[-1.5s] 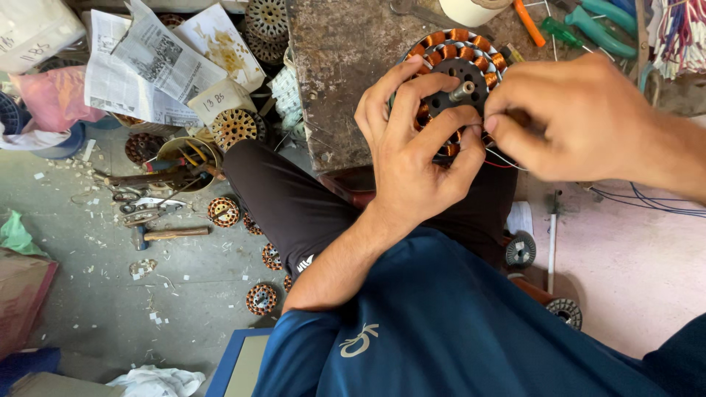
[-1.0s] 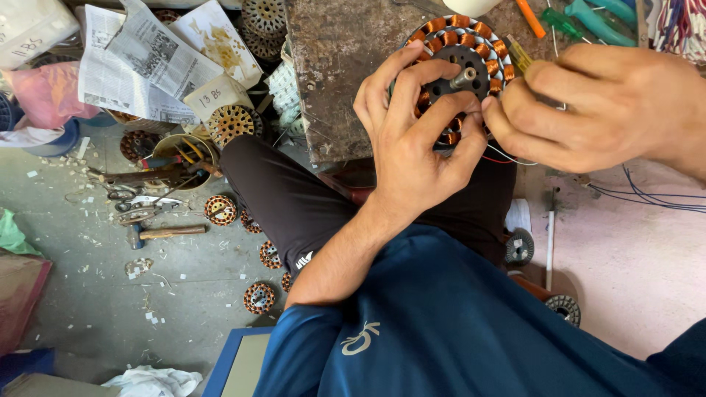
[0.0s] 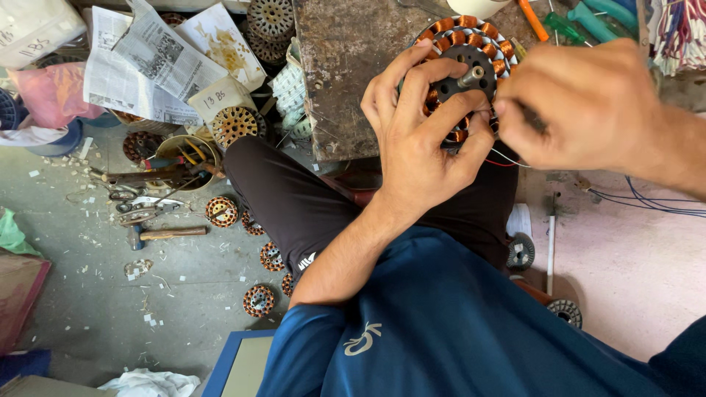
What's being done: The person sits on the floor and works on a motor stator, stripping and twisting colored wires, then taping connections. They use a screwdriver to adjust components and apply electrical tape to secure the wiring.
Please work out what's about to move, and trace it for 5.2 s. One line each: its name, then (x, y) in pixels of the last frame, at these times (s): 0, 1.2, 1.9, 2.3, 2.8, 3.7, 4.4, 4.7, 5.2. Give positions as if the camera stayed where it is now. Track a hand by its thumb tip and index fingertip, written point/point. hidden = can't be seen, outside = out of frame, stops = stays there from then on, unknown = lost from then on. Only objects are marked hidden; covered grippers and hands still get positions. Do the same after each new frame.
left hand: (478, 118)/(481, 103) (480, 120)/(484, 107) (481, 122)/(484, 107) (481, 122)/(486, 104) (482, 124)/(487, 108) (481, 123)/(487, 110) (484, 126)/(490, 114) stops
right hand: (503, 107)/(512, 96) (523, 93)/(518, 76) (521, 101)/(517, 97) (530, 108)/(515, 94) (538, 83)/(532, 77) (539, 97)/(527, 74) (542, 85)/(541, 72) (536, 111)/(523, 99) (548, 84)/(549, 73)

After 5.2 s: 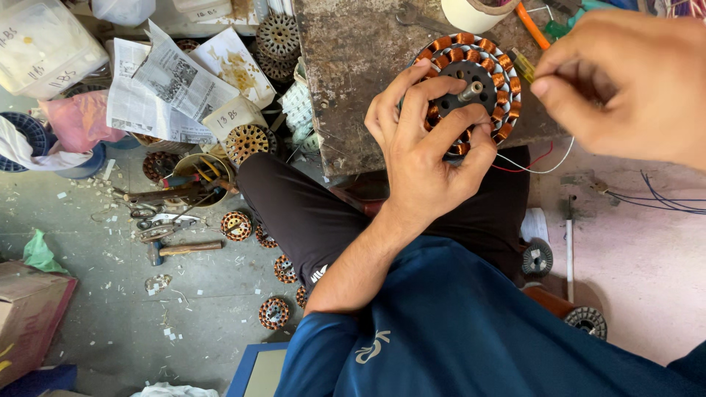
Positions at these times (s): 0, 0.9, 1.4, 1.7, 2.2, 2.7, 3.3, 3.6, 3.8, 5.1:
right hand: (537, 88)/(537, 76) (520, 98)/(519, 98) (518, 120)/(503, 103) (505, 115)/(506, 107) (491, 121)/(502, 110) (491, 112)/(510, 110) (488, 117)/(501, 107) (489, 117)/(503, 111) (490, 116)/(505, 109) (527, 99)/(538, 92)

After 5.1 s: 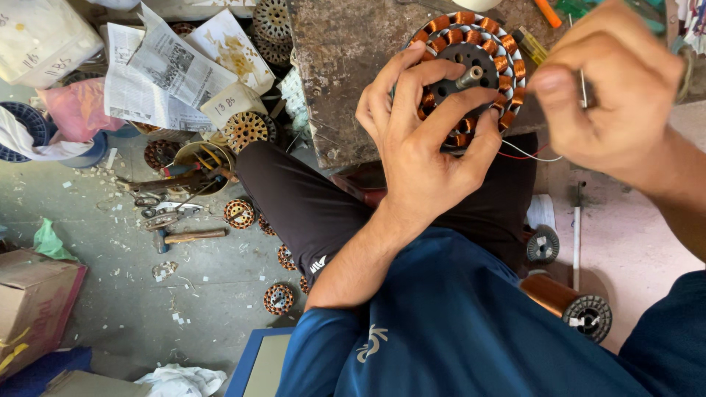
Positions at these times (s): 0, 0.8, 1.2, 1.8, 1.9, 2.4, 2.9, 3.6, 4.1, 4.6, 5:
right hand: (534, 82)/(547, 74) (516, 108)/(517, 94) (514, 109)/(519, 94) (514, 103)/(515, 101) (525, 96)/(520, 90) (518, 112)/(517, 96) (534, 94)/(531, 74) (521, 102)/(518, 97) (540, 111)/(524, 98) (541, 98)/(543, 82) (535, 113)/(517, 93)

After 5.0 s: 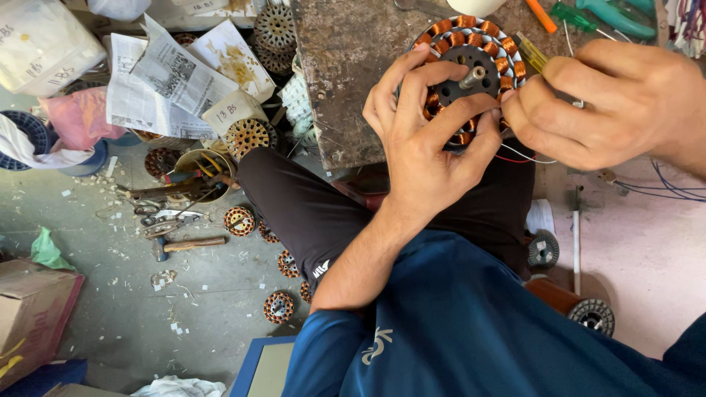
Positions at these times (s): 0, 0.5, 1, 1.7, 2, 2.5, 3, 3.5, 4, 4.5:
right hand: (526, 109)/(509, 90) (515, 110)/(515, 110) (532, 112)/(524, 98) (530, 116)/(530, 97) (521, 116)/(520, 94) (532, 106)/(533, 88) (510, 117)/(518, 104) (520, 105)/(521, 96) (496, 108)/(516, 95) (519, 90)/(535, 74)

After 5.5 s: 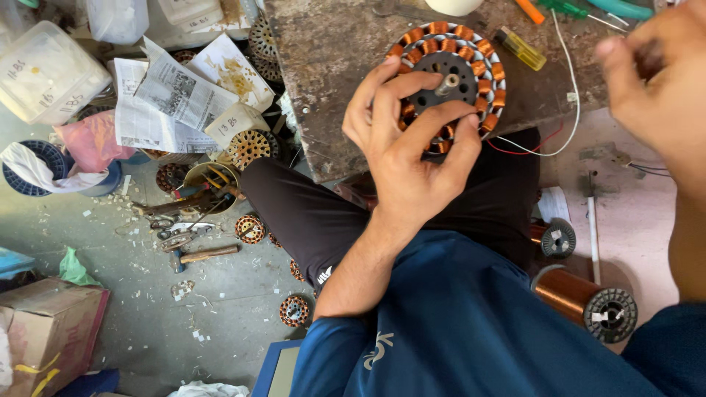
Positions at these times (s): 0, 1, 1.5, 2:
motor stator with copper coils: (443, 87) (456, 83) stops
teal-handled scissors: hidden (652, 62) (680, 177) (599, 150)
left hand: (470, 119)/(469, 112) (476, 109)/(474, 112) (481, 103)/(477, 105) (480, 107)/(480, 98)
right hand: (599, 68)/(621, 64) (631, 73)/(646, 65) (601, 197)/(618, 163) (562, 201)/(583, 160)

